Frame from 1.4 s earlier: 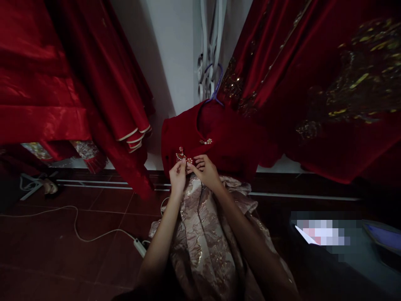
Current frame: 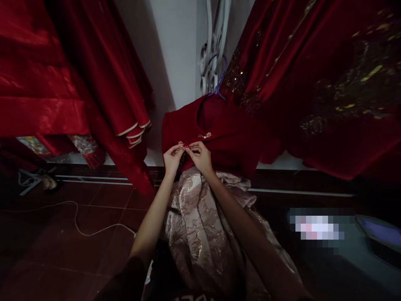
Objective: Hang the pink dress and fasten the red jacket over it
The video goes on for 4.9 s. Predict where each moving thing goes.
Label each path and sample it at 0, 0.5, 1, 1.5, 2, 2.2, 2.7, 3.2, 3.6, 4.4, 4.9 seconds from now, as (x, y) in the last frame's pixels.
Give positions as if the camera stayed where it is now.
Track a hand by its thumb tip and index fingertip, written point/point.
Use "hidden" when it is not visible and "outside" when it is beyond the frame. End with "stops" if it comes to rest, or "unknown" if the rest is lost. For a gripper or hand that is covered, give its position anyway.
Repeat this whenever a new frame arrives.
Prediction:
left hand: (185, 150)/(184, 146) (185, 152)/(185, 147) (186, 151)/(184, 148) (188, 178)/(190, 173) (192, 171)/(188, 165) (190, 168)/(188, 164) (194, 171)/(192, 170) (192, 173)/(190, 169) (192, 173)/(189, 170) (194, 175)/(193, 171) (195, 177)/(195, 174)
right hand: (187, 150)/(191, 148) (187, 149)/(191, 148) (187, 148)/(190, 147) (210, 173)/(207, 169) (203, 173)/(206, 171) (203, 172)/(206, 171) (195, 166)/(195, 165) (195, 170)/(194, 166) (195, 170)/(193, 167) (196, 171)/(196, 168) (195, 172)/(197, 168)

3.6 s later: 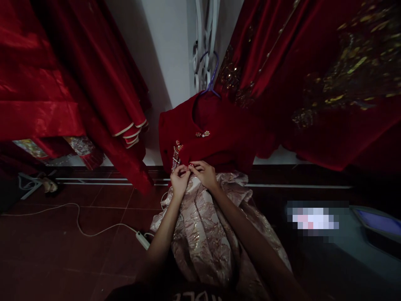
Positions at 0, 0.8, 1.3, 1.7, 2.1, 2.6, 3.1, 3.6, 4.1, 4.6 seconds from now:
left hand: (189, 170)/(186, 166) (191, 171)/(190, 167) (193, 174)/(192, 170) (184, 168)/(184, 167) (192, 173)/(192, 172) (192, 173)/(192, 171) (193, 169)/(190, 169) (194, 168)/(193, 166) (181, 148)/(185, 146) (188, 146)/(186, 146)
right hand: (191, 167)/(190, 164) (193, 167)/(193, 165) (192, 169)/(194, 165) (209, 157)/(207, 156) (195, 172)/(195, 167) (195, 172)/(195, 166) (195, 170)/(195, 164) (198, 170)/(197, 165) (203, 171)/(201, 168) (202, 172)/(200, 168)

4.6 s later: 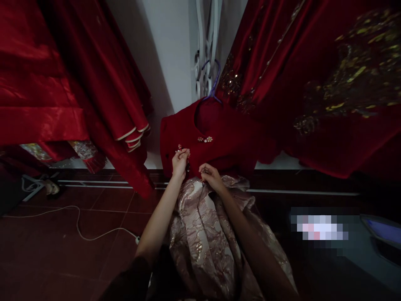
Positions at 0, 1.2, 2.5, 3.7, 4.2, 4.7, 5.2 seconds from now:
red jacket with jeweled clasps: (207, 138) (210, 138) (207, 140) (212, 123) (199, 131) (168, 179) (169, 176)
pink brocade dress: (209, 232) (209, 232) (209, 232) (209, 232) (211, 225) (214, 217) (213, 217)
purple wire hanger: (212, 94) (212, 94) (212, 94) (212, 94) (212, 105) (212, 115) (212, 115)
left hand: (189, 150)/(187, 150) (208, 145)/(210, 139) (208, 142)/(205, 142) (162, 123)/(165, 119) (158, 127)/(160, 128) (178, 169)/(177, 165) (176, 122)/(179, 114)
right hand: (203, 176)/(201, 172) (203, 176)/(202, 174) (206, 163)/(207, 164) (242, 117)/(250, 122) unknown

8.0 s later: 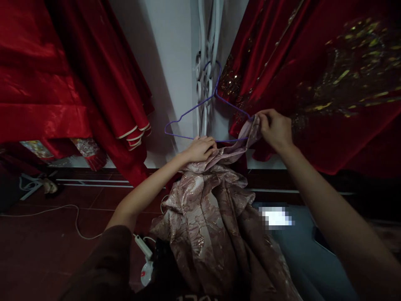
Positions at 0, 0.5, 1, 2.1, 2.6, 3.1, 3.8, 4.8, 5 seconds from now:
pink brocade dress: (211, 217) (211, 214) (211, 213) (211, 214) (211, 213) (210, 213) (211, 212) (212, 210) (212, 209)
left hand: (216, 150)/(215, 151) (165, 128)/(166, 130) (161, 129)/(161, 131) (162, 142)/(162, 140) (163, 138)/(163, 137) (164, 142)/(164, 140) (161, 139)/(161, 140) (174, 113)/(174, 121) (166, 136)/(172, 142)
right hand: (262, 116)/(256, 115) (248, 115)/(247, 119) (250, 112)/(248, 118) (251, 110)/(252, 117) (251, 111)/(254, 118) (252, 109)/(254, 117) (252, 109)/(255, 117) (246, 114)/(247, 122) (247, 114)/(249, 122)

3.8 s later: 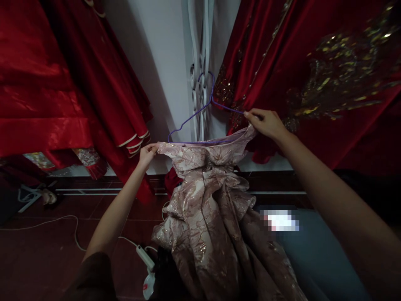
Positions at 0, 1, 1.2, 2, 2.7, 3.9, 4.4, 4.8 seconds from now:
red jacket with jeweled clasps: (171, 180) (171, 180) (171, 180) (171, 173) (170, 163) (176, 159) (181, 156) (197, 141)
purple wire hanger: (211, 121) (210, 121) (209, 120) (208, 123) (208, 122) (213, 125) (220, 124) (213, 124)
left hand: (160, 146)/(160, 146) (171, 120)/(172, 128) (165, 142)/(171, 148) unknown
right hand: (245, 115)/(249, 122) (240, 120)/(242, 126) (241, 119)/(243, 126) (240, 119)/(242, 126) (238, 122)/(245, 132) unknown

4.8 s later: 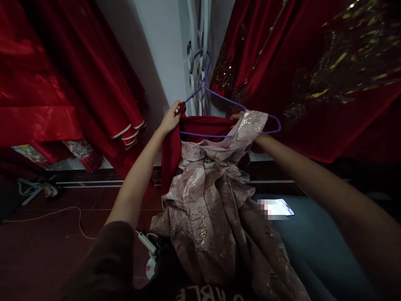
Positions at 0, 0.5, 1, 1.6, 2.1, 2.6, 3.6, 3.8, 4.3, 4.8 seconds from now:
red jacket with jeweled clasps: (194, 130) (211, 123) (212, 131) (205, 132) stops
purple wire hanger: (212, 111) (205, 101) (203, 91) stops
left hand: (185, 108)/(184, 110) (178, 112)/(181, 109) (183, 114)/(182, 107) (193, 140)/(196, 138) (197, 135)/(195, 130) (194, 136)/(192, 134) (195, 133)/(195, 131) (196, 134)/(196, 131) (195, 135)/(197, 132) (196, 137)/(199, 135)

